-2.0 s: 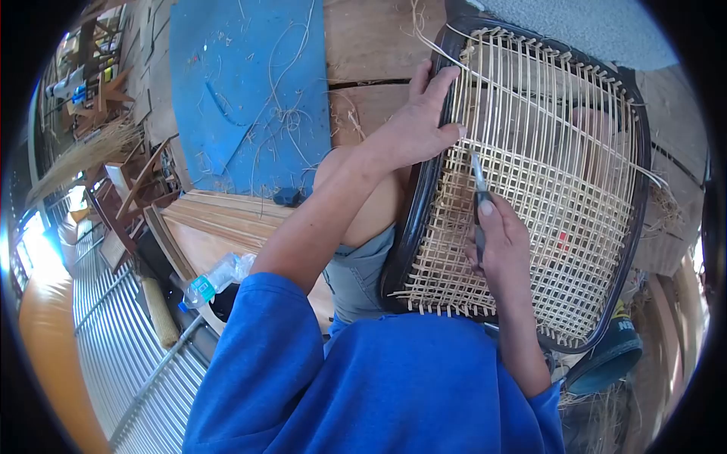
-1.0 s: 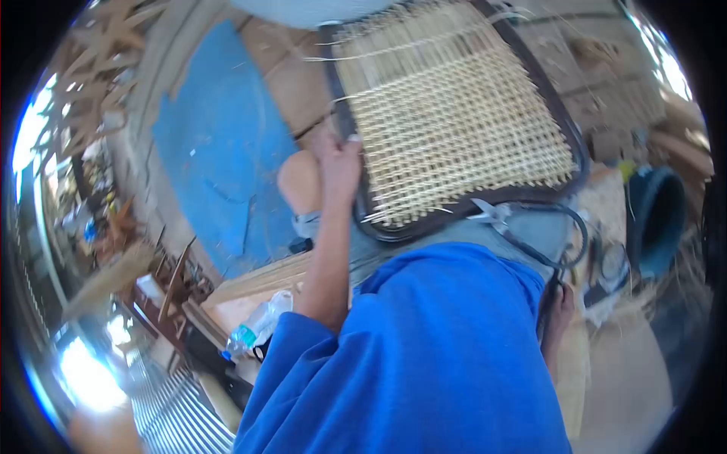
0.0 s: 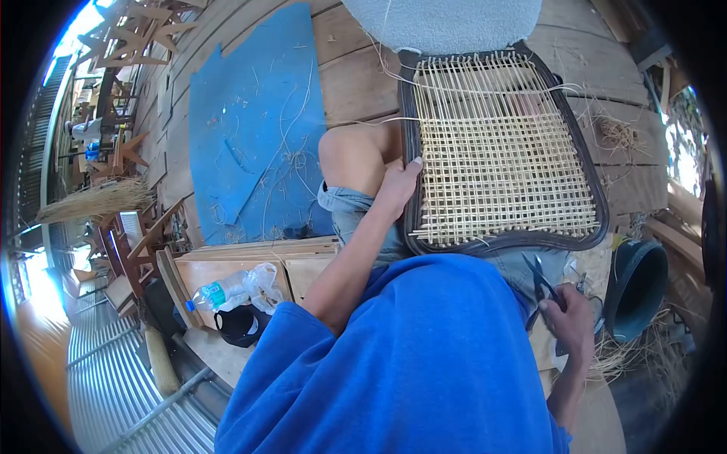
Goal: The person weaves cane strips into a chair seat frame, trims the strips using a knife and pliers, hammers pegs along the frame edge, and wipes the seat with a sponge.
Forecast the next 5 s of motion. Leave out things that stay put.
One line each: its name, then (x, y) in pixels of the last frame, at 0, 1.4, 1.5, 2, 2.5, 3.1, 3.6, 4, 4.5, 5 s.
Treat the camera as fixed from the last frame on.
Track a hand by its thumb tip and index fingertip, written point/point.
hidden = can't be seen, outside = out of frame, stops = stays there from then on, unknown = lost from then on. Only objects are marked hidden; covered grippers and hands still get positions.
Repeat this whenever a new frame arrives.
plier-like shears with black loop handles: (548, 295) (452, 128) (448, 124) (450, 111) (448, 101) (538, 271) (550, 323) (550, 349) stops
thin cane strip offcut: (369, 121) (341, 130) (336, 133) (348, 137) (395, 127) (308, 184) (328, 199) hidden hidden hidden
left hand: (423, 159)/(423, 166) (404, 117)/(401, 115) (405, 117)/(401, 115) (405, 119)/(403, 118) (403, 119)/(401, 119) (362, 207)/(365, 205) (353, 221)/(356, 217) (375, 155)/(376, 151) (413, 139)/(426, 145) (415, 136)/(427, 140)
right hand: (547, 308)/(553, 296) (443, 130)/(445, 168) (434, 126)/(441, 163) (425, 117)/(436, 156) (426, 122)/(434, 152) (556, 284)/(548, 280) (529, 334)/(545, 337) (533, 351)/(546, 355) (521, 328)/(522, 329) (524, 335)/(534, 327)

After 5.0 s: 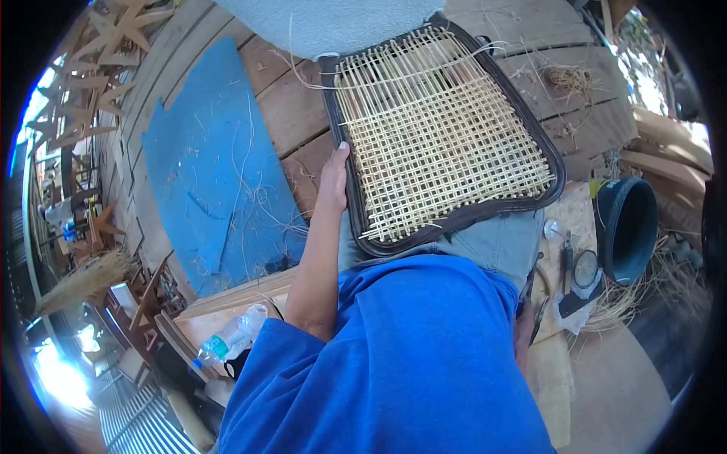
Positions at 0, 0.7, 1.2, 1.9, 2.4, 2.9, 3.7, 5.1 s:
small knife with black and grey handle: (528, 284) (460, 184) (388, 152) (368, 132) (365, 132) (362, 129) (380, 134) (335, 166)
left hand: (345, 145)/(359, 144) (344, 143)/(337, 131) (341, 150)/(327, 134) (343, 145)/(334, 124) (344, 144)/(336, 123) (343, 143)/(339, 124) (343, 140)/(343, 124) (321, 152)/(340, 155)
right hand: (516, 305)/(525, 294) (452, 197)/(453, 179) (384, 144)/(384, 145) (383, 142)/(369, 126) (388, 145)/(369, 126) (384, 145)/(369, 127) (394, 146)/(381, 124) (349, 118)/(352, 119)

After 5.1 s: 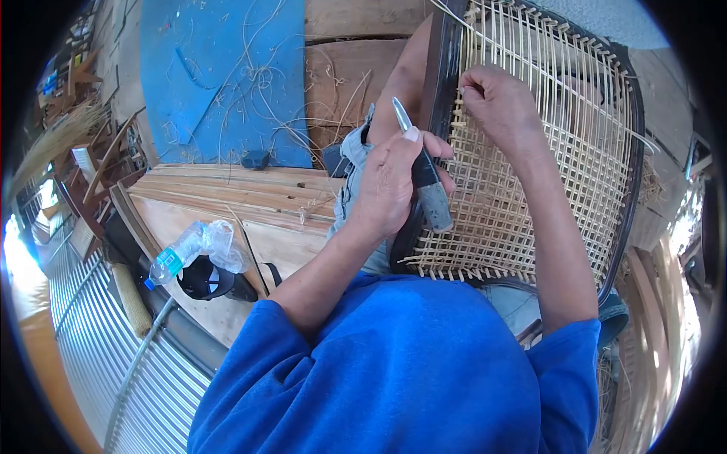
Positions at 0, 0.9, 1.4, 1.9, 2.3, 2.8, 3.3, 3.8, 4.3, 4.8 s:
small knife with black and grey handle: (423, 168) (419, 166) (422, 165) (426, 167) (495, 288) hidden hidden hidden hidden hidden
clear plastic bag of wooden pegs: (223, 245) (223, 245) (223, 245) (223, 245) (223, 245) (223, 245) (221, 250) (219, 242) (262, 258) (269, 266)
left hand: (411, 130)/(436, 151) (408, 126)/(432, 147) (411, 124)/(433, 145) (417, 123)/(438, 143) (514, 261)/(515, 269) (466, 304)/(471, 285) (209, 254)/(210, 252) (230, 254)/(224, 251) (292, 273)/(289, 273) (255, 269)/(252, 263)
right hand: (469, 87)/(470, 88) (472, 81)/(479, 91) (464, 85)/(476, 90) (501, 80)/(505, 91) (529, 319)/(530, 302) (528, 327)/(531, 320) (345, 96)/(364, 80) (340, 70)/(360, 61) (364, 125)/(380, 116) (530, 310)/(532, 304)

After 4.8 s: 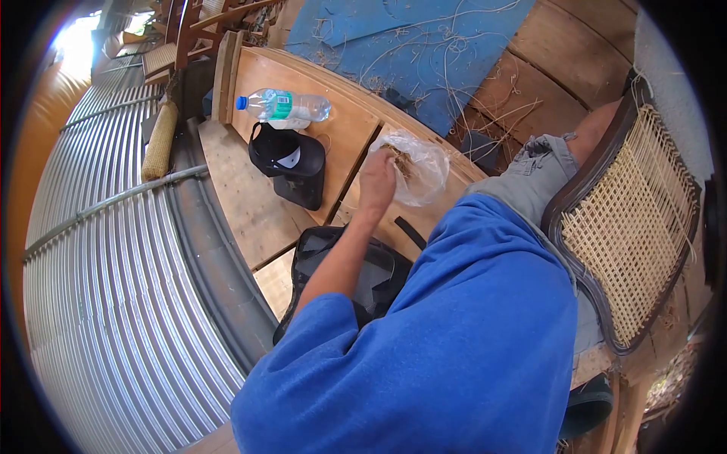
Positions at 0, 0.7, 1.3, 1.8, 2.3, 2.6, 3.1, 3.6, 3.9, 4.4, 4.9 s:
dark wooden chair seat frame with cane weave: (628, 218) (628, 218) (628, 218) (628, 218) (631, 216) (627, 220) (631, 219) (631, 224) (629, 225) (621, 227) (602, 223)
small wooden peg: hidden hidden hidden (581, 235) (639, 163) (626, 145) (625, 148) (625, 144) (624, 139) (628, 141) hidden
left hand: (392, 161)/(393, 155) (398, 184)/(393, 183) (397, 175)/(400, 176) (575, 235)/(583, 232) (607, 177)/(615, 158) (606, 181)/(612, 155) (602, 181)/(611, 155) (602, 182)/(612, 155) (607, 180)/(614, 155) (623, 133)/(627, 129) (626, 140)/(628, 135)
right hand: (607, 317)/(605, 317) (583, 351)/(581, 353) (591, 324)/(589, 326) (582, 243)/(582, 233) (641, 166)/(634, 170) (632, 147)/(627, 153) (628, 148)/(625, 154) (629, 145)/(626, 152) (628, 138)/(628, 147) (636, 144)/(630, 144) (633, 364)/(633, 358)

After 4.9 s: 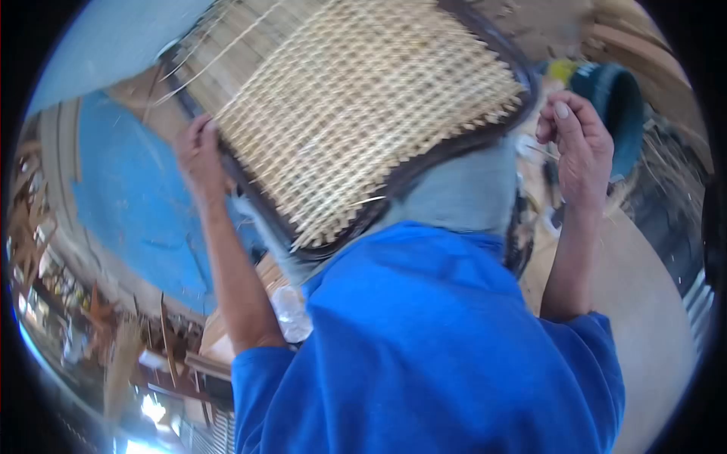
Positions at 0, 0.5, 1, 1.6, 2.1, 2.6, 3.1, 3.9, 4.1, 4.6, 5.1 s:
dark wooden chair seat frame with cane weave: (346, 102) (333, 93) (338, 69) (339, 74) (342, 74) (341, 76) (342, 80) (332, 69) (337, 67) (331, 63) (330, 69)
hammer with dark wrapped handle: (516, 227) (514, 212) (539, 237) (277, 166) (284, 159) (282, 157) (280, 156) (500, 96) (540, 137) (552, 194) (528, 202)
left hand: (212, 123)/(208, 114) (212, 123)/(208, 118) (215, 124)/(212, 120) (212, 126)/(208, 121) (210, 125)/(206, 120) (205, 149)/(200, 140) (203, 151)/(201, 139) (206, 107)/(182, 110) (208, 109)/(187, 107) (193, 101)/(199, 105) (198, 103)/(201, 108)
right hand: (560, 102)/(549, 96) (515, 221)/(518, 212) (539, 219)/(545, 181) (257, 168)/(275, 163) (260, 159)/(276, 160) (263, 165)/(278, 161) (260, 164)/(276, 161) (500, 88)/(493, 73) (537, 128)/(533, 112) (536, 209)/(540, 195) (517, 221)/(526, 206)

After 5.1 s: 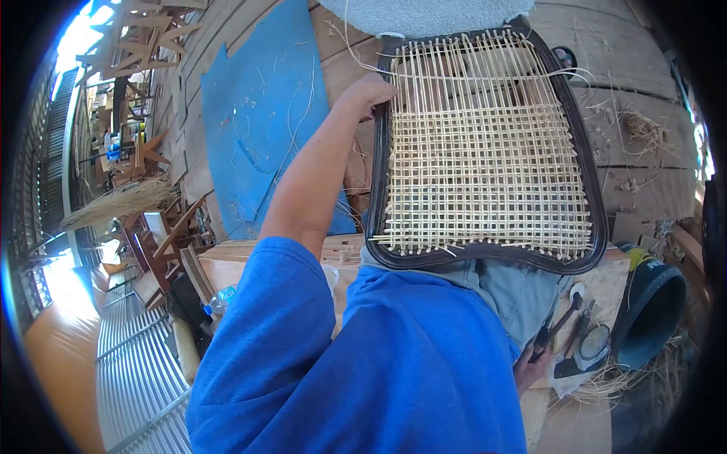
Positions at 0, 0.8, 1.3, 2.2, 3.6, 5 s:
dark wooden chair seat frame with cane weave: (483, 148) (475, 173) (483, 166) (474, 145) (472, 151) (474, 159)
hammer with dark wrapped handle: (548, 336) (533, 342) hidden hidden hidden hidden
left hand: (390, 95)/(388, 99) (386, 105)/(383, 110) (393, 108)/(395, 113) (402, 115)/(389, 117) (401, 115)/(382, 120) (396, 108)/(386, 108)
right hand: (530, 345)/(544, 339) (534, 354)/(541, 348) (533, 340)/(547, 334) (418, 143)/(429, 150) (412, 156)/(423, 156) (413, 152)/(428, 157)

